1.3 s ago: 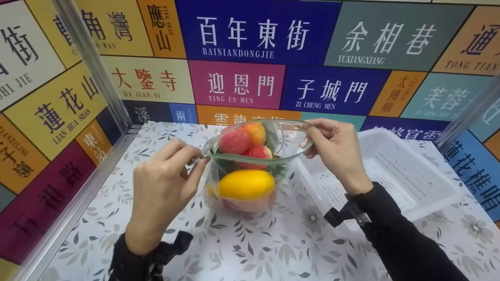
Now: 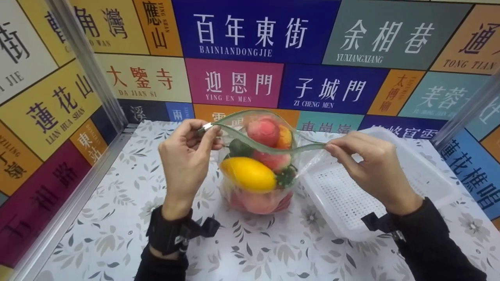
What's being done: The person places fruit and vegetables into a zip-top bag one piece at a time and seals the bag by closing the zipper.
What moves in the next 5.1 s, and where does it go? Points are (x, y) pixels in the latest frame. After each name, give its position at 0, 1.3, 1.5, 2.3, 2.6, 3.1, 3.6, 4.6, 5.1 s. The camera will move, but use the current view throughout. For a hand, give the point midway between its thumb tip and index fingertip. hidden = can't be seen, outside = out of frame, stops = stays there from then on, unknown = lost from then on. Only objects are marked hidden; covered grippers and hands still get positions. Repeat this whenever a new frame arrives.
clear zip-top bag of fruit and vegetables: (256, 165) (261, 174) (260, 176) (262, 178) (262, 179) (263, 177) (262, 171) (257, 165) (255, 170)
left hand: (221, 126) (235, 132) (234, 131) (234, 131) (235, 131) (232, 131) (226, 129) (209, 125) (210, 127)
right hand: (333, 144) (269, 144) (265, 146) (243, 128) (240, 128) (258, 135) (284, 136) (338, 131) (332, 143)

